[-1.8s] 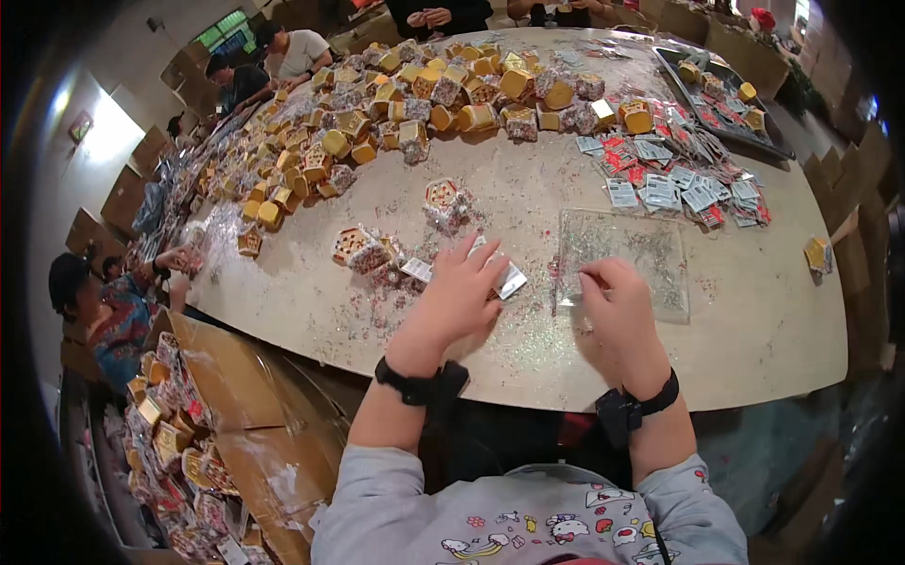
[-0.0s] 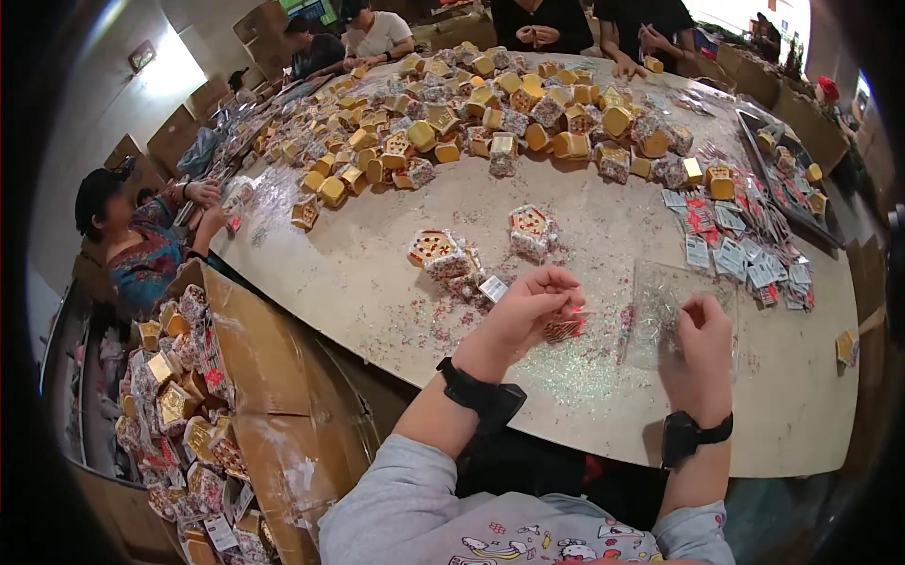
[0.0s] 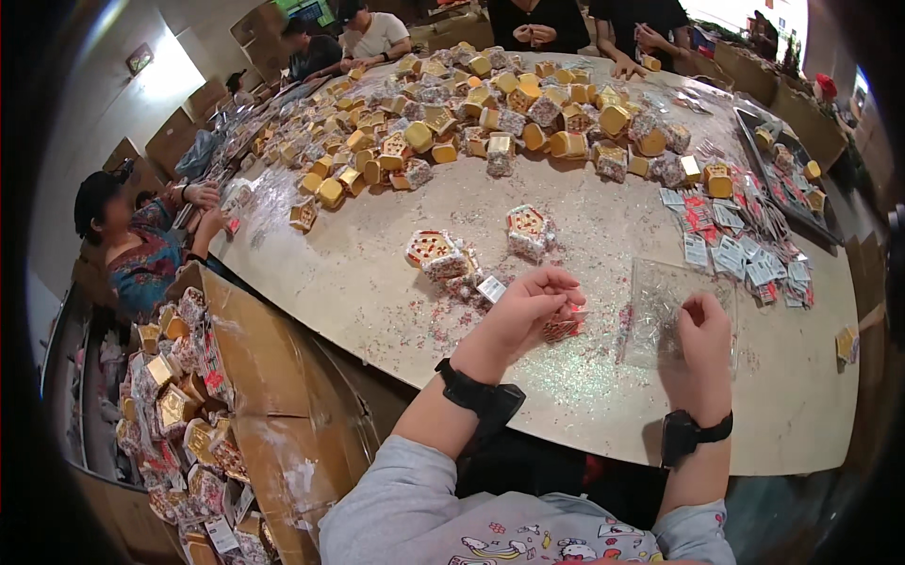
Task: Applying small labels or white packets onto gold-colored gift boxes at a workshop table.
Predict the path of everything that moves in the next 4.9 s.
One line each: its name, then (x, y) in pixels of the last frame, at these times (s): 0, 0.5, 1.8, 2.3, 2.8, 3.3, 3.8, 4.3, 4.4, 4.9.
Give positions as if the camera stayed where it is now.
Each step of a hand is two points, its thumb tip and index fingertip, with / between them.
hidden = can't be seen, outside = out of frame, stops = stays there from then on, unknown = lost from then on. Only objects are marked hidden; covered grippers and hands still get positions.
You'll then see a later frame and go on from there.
red and white paper tag: (566, 321) hidden (603, 344) (598, 347) (595, 355) (596, 367) (596, 365) (588, 372) (593, 371) (571, 334)
left hand: (562, 300)/(572, 282) (578, 326)/(600, 309) (597, 340)/(605, 324) (594, 345)/(605, 332) (594, 357)/(606, 346) (590, 358)/(600, 349) (594, 354)/(606, 333) (584, 358)/(584, 349) (584, 356)/(584, 347) (596, 209)/(609, 187)
right hand: (685, 311)/(683, 307) (690, 311)/(687, 304) (614, 343)/(618, 337) (606, 349)/(611, 341) (609, 349)/(609, 340) (605, 349)/(594, 341) (602, 354)/(588, 347) (591, 363)/(581, 358) (593, 358)/(582, 353) (573, 369)/(569, 362)

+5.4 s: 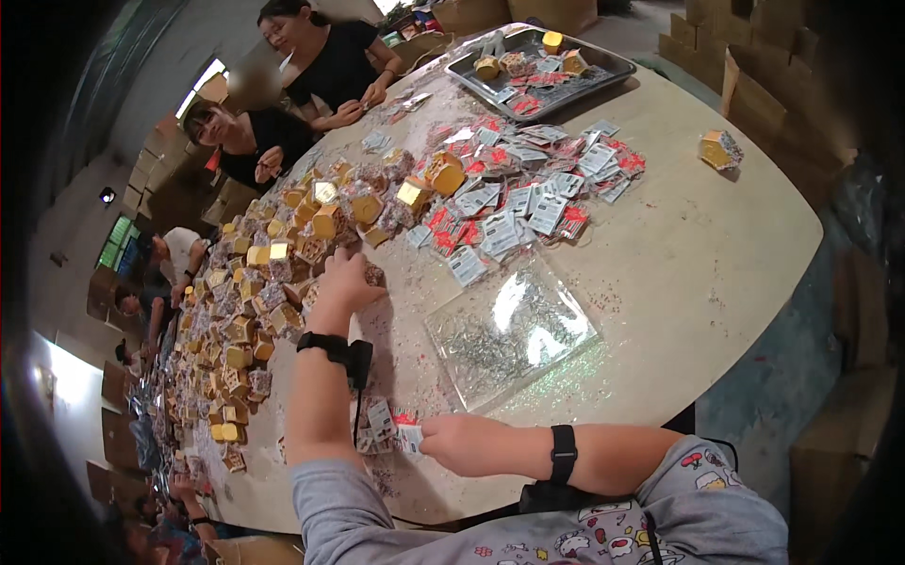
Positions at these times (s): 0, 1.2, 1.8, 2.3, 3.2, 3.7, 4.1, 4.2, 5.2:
gold gingerbread house ornament: (368, 274) (384, 430) (376, 435) (378, 435) (355, 450) (256, 440) (259, 452) stops
red and white paper tag: (410, 438) (429, 435) (432, 433) (437, 433) (436, 432) hidden hidden hidden hidden
left hand: (370, 290)/(361, 261) (427, 442)/(398, 420) (422, 439)/(408, 423) (426, 438)/(410, 417) (433, 438)/(406, 414) (335, 426)/(294, 417) (414, 437)/(396, 407) (411, 434)/(392, 406) (384, 420)/(382, 411)
right hand: (438, 455)/(435, 452) (442, 432)/(434, 427) (441, 431)/(436, 424) (443, 426)/(438, 422) (447, 429)/(435, 419) (450, 403)/(438, 387) (494, 369)/(489, 356) (495, 371)/(492, 360) (479, 341)/(478, 330)

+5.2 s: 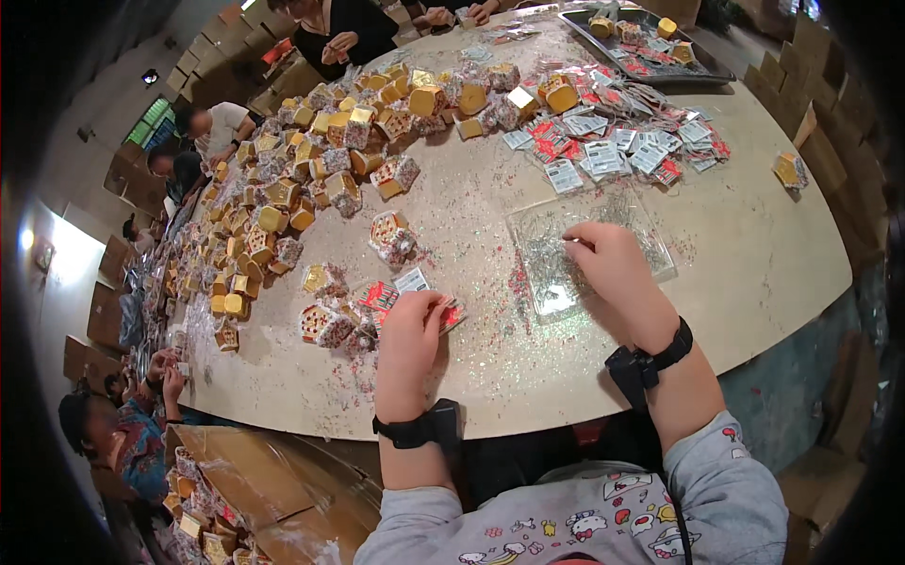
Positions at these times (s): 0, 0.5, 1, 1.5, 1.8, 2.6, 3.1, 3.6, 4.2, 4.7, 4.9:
red and white paper tag: (450, 316) (450, 316) (450, 316) (442, 310) (468, 304) (469, 315) (471, 313) (475, 313) (468, 319) (476, 316) (479, 320)
left hand: (437, 309)/(436, 299) (414, 310)/(420, 279) (410, 309)/(413, 287) (424, 309)/(421, 309) (467, 328)/(473, 316) (478, 336)/(478, 322) (474, 341)/(479, 328) (482, 346)/(478, 341) (490, 368)/(490, 361) (486, 356)/(483, 329) (492, 365)/(484, 339)
right hand: (571, 246)/(568, 237) (578, 240)/(573, 232) (578, 242)/(577, 236) (564, 248)/(563, 243) (500, 328)/(497, 319) (494, 332)/(494, 323) (497, 339)/(497, 330) (493, 340)/(489, 331) (492, 345)/(477, 340) (489, 344)/(473, 344) (485, 360)/(474, 366)

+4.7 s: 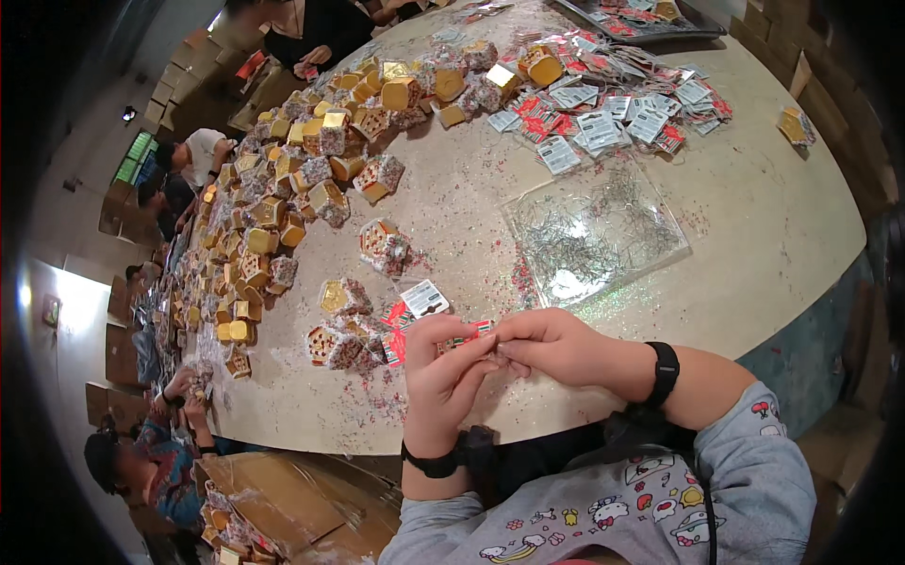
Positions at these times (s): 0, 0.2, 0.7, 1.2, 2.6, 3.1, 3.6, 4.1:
gold gingerbread house ornament: (378, 178) (378, 178) (378, 178) (378, 178) (378, 178) (383, 172) (393, 184) (430, 207)
red and white paper tag: (477, 333) (480, 338) (486, 342) (487, 320) (497, 318) (470, 340) stops
left hand: (497, 363)/(489, 337) (504, 373)/(492, 348) (507, 367)/(489, 365) (506, 341)/(491, 333) (507, 346)/(491, 341) (393, 190)/(374, 158) (398, 195)/(373, 176) (439, 222)/(418, 188)
right hand: (498, 351)/(481, 353) (496, 368)/(485, 375) (498, 357)/(483, 356) (508, 337)/(495, 334) (514, 336)/(508, 329) (504, 351)/(495, 341) (506, 354)/(498, 346) (508, 345)/(498, 338)

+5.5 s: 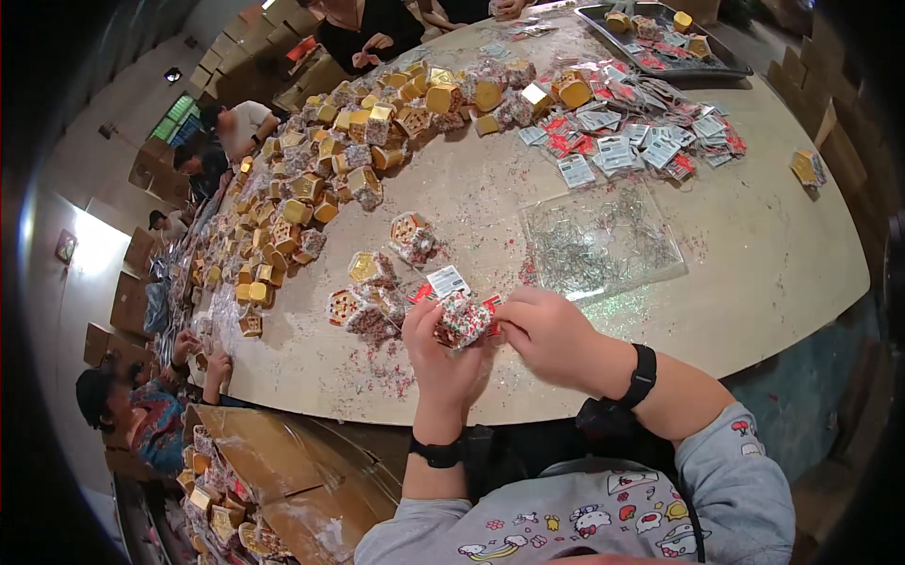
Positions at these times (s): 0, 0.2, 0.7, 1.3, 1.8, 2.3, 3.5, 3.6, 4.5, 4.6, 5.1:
gold gingerbread house ornament: (462, 321) (462, 319) (466, 321) (472, 329) (364, 310) (394, 375) stops
red and white paper tag: (489, 312) (489, 311) (489, 311) (494, 317) (426, 313) (418, 339) hidden hidden hidden hidden hidden
left hand: (477, 334)/(438, 307) (477, 335)/(441, 309) (478, 334)/(447, 309) (491, 339)/(451, 313) (382, 326)/(340, 297) (480, 336)/(476, 308) (494, 344)/(487, 312) (492, 343)/(482, 312) (481, 337)/(469, 304) stops
right hand: (508, 330)/(500, 321) (505, 336)/(503, 323) (503, 340)/(498, 329) (508, 350)/(499, 336) (522, 290)/(524, 273) (579, 274)/(576, 266) (577, 229)/(574, 233) (576, 229)/(574, 233) (565, 243)/(562, 233) (567, 243)/(562, 235) (572, 232)/(562, 231)

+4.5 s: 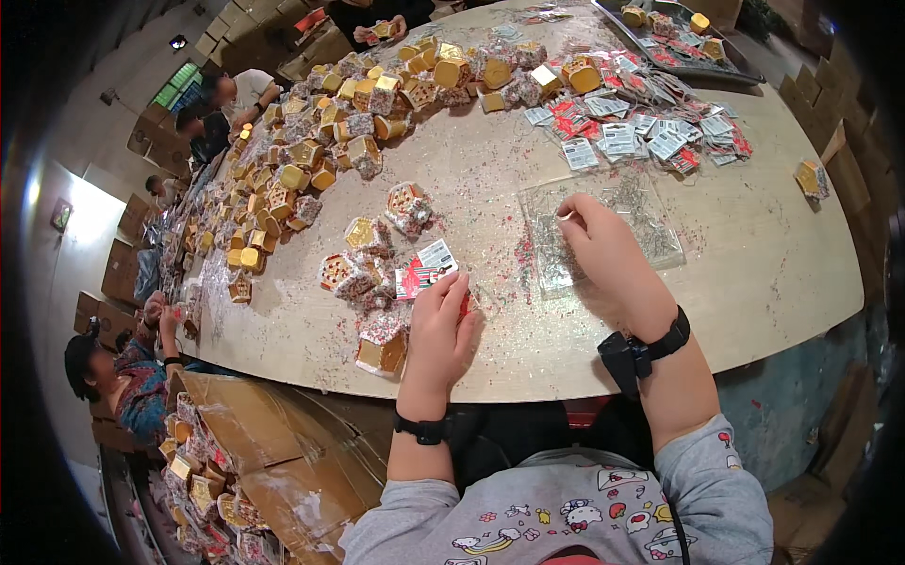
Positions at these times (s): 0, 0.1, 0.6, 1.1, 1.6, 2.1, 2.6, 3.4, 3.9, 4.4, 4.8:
red and white paper tag: (465, 301) (465, 301) (465, 303) (467, 308) (463, 318) (463, 326) hidden hidden hidden hidden hidden
thin metal hook: (564, 216) (564, 214) (563, 215) (566, 211) (517, 274) (503, 299) (480, 314) (481, 322) (479, 323) (475, 322) (470, 318)
left hand: (472, 312)/(462, 277) (474, 313)/(464, 278) (473, 316)/(464, 282) (476, 318)/(464, 284) (474, 326)/(463, 298) (479, 326)/(471, 309) (483, 323)/(473, 308) (479, 328)/(475, 321) (482, 331)/(469, 314) (472, 328)/(470, 309) (459, 319)/(464, 302)
right hand: (564, 223)/(562, 213) (567, 223)/(562, 215) (572, 213)/(562, 210) (575, 205)/(566, 203) (524, 263)/(515, 256) (511, 293)/(500, 281) (488, 313)/(481, 303) (494, 326)/(487, 318) (491, 325)/(486, 317) (489, 321)/(485, 316) (487, 336)/(481, 327)

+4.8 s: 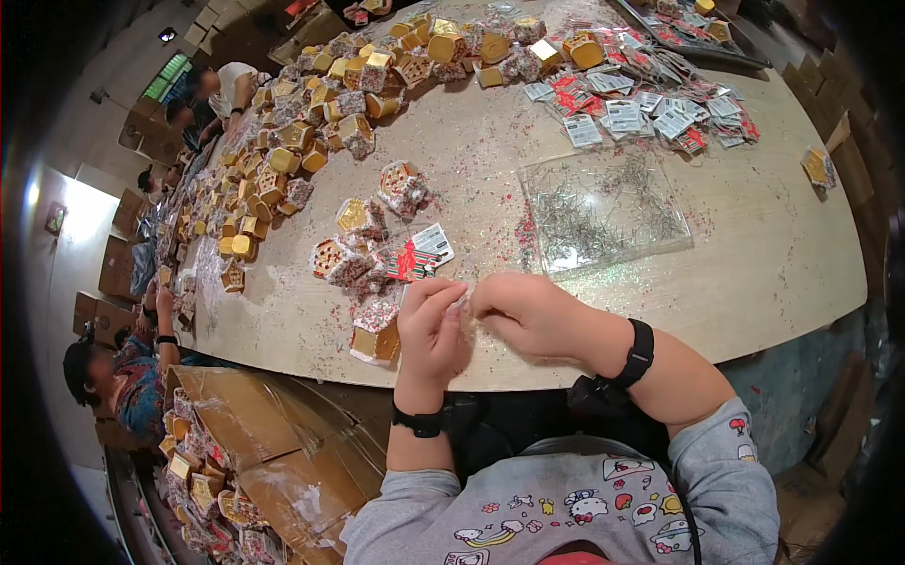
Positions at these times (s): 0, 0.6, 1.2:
left hand: (456, 305)/(461, 287) (461, 320)/(459, 297) (458, 319)/(447, 317)

